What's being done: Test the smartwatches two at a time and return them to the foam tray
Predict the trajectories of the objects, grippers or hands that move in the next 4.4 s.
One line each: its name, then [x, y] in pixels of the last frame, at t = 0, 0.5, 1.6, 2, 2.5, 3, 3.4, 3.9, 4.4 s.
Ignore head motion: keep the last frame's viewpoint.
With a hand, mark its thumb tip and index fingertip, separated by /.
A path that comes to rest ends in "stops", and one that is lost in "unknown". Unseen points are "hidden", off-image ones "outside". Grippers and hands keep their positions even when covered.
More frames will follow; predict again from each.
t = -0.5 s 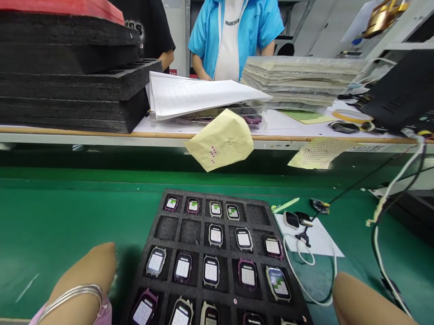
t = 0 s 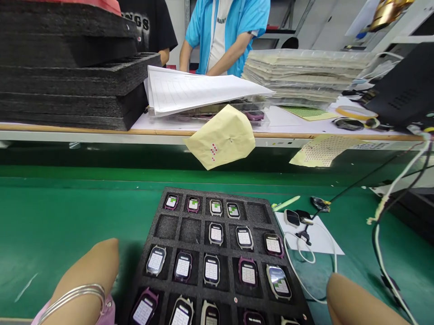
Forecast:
purple smartwatch: hidden [131, 206] [191, 211] [189, 209] [185, 210] [180, 212] [171, 216] [168, 230] [166, 225]
purple smartwatch: hidden [229, 207] [229, 206] [229, 209] [223, 214] [209, 219] [185, 225] [189, 230] [189, 230]

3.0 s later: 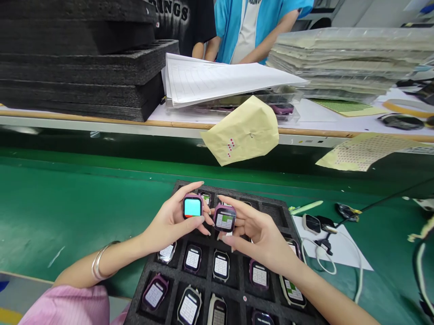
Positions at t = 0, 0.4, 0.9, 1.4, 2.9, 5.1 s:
purple smartwatch: [193, 208] [181, 210] [181, 223] [179, 219] stops
purple smartwatch: [225, 218] [197, 221] [203, 227] stops
cream smartwatch: [229, 232] [229, 232] [229, 232] [231, 238] [219, 201] hidden
cream smartwatch: [259, 241] [259, 241] [259, 241] [260, 242] [258, 201] hidden
left hand: [206, 217]/[205, 181] [188, 222]/[191, 197] [193, 231]/[201, 217] [226, 243]/[231, 229] [220, 215]/[227, 190] unknown
right hand: [223, 235]/[217, 196] [200, 230]/[195, 213] [267, 243]/[257, 235] [257, 249]/[257, 236] [253, 198]/[245, 188] unknown

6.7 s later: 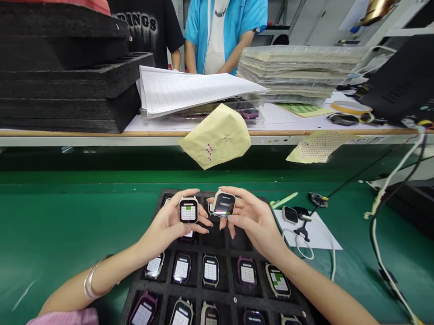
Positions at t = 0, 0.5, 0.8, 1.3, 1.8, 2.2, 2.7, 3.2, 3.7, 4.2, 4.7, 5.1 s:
cream smartwatch: [189, 210] [189, 212] [188, 211] [187, 213] [189, 212] [198, 220] [209, 212] stops
cream smartwatch: [224, 204] [225, 210] [220, 209] [225, 216] [222, 214] [239, 227] [237, 216] [237, 216] [237, 216] [237, 216] hidden hidden
purple smartwatch: [270, 239] [270, 239] [270, 239] [270, 239] [270, 239] [270, 239] [270, 239] [270, 239] [259, 208] [248, 207] [237, 204] [236, 207]
cream smartwatch: [154, 265] [154, 265] [154, 265] [154, 265] [154, 265] [154, 265] [154, 265] [154, 265] [161, 230] [164, 229] [195, 203] [195, 206]
black foam compartment tray: [212, 256] [212, 256] [212, 256] [212, 256] [212, 256] [212, 256] [212, 256] [211, 238] [209, 228] stops
left hand: [196, 225]/[199, 190] [195, 210]/[202, 192] [199, 226]/[199, 189] [196, 214]/[200, 194] [200, 225]/[200, 189] [213, 241]/[207, 195] [204, 253]/[207, 220] [160, 230]/[160, 216] [155, 238]/[163, 225] [162, 235]/[170, 220] [195, 219]/[200, 197] [193, 227]/[204, 190]
right hand: [226, 214]/[221, 188] [227, 208]/[219, 193] [218, 217]/[215, 192] [227, 208]/[219, 197] [222, 225]/[216, 195] [239, 236]/[231, 210] [275, 252]/[268, 237] [264, 234]/[264, 215] [259, 214]/[260, 203] [252, 205]/[241, 197] [231, 221]/[230, 191] [233, 200]/[229, 194]

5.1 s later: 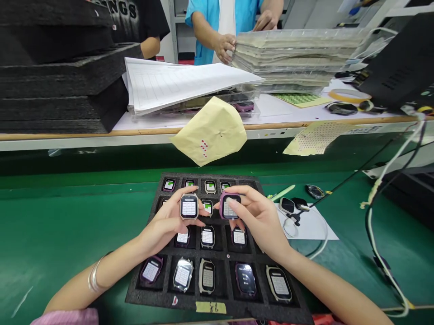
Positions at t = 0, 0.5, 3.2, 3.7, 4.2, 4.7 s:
purple smartwatch: [231, 207] [224, 213] [229, 204] [233, 217] [226, 223] [229, 226]
cream smartwatch: [189, 207] [182, 209] [129, 212] [190, 221] [186, 216] [185, 217]
left hand: [188, 228]/[199, 188] [187, 206]/[194, 192] [157, 222]/[152, 182] [201, 231]/[200, 199] [196, 220]/[198, 193] [198, 223]/[197, 193]
right hand: [229, 198]/[225, 192] [229, 206]/[221, 197] [229, 213]/[228, 190] [229, 213]/[228, 202] [226, 231]/[222, 206] [230, 221]/[223, 212]

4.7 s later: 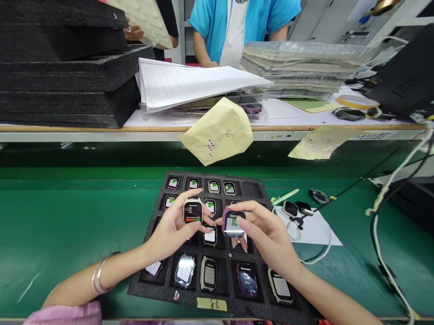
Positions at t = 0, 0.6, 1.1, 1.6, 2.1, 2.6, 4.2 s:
purple smartwatch: [235, 223] [229, 226] [247, 211] [257, 208] [255, 212] [259, 213] [259, 213]
cream smartwatch: [193, 212] [191, 213] [179, 218] [166, 229] hidden hidden [158, 226]
purple smartwatch: [186, 233] [186, 233] [186, 233] [186, 233] [186, 233] [185, 231] [188, 219]
cream smartwatch: [210, 236] [210, 236] [210, 236] [210, 236] [210, 236] [208, 234] [227, 218]
left hand: [205, 219]/[204, 190] [203, 227]/[203, 191] [194, 233]/[190, 194] [169, 233]/[173, 217] [176, 236]/[179, 227] [184, 240]/[186, 225] [197, 215]/[204, 202]
right hand: [237, 218]/[230, 210] [229, 234]/[224, 212] [247, 222]/[245, 200] [254, 214]/[252, 197] [245, 219]/[239, 214] [212, 243]/[209, 228] [229, 211]/[220, 200]

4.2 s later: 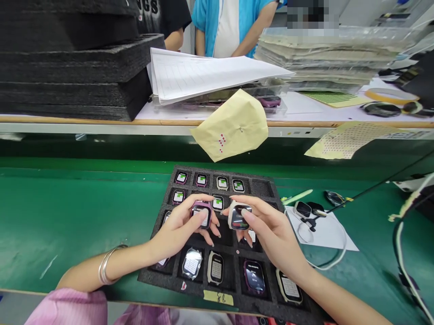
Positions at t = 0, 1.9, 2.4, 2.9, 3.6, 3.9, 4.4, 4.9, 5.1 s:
purple smartwatch: [201, 215] hidden hidden [169, 201] [206, 211] [203, 210] [203, 215] stops
cream smartwatch: [240, 217] hidden [397, 266] [238, 217] [244, 218] [243, 218] [247, 222] [242, 226] [236, 226]

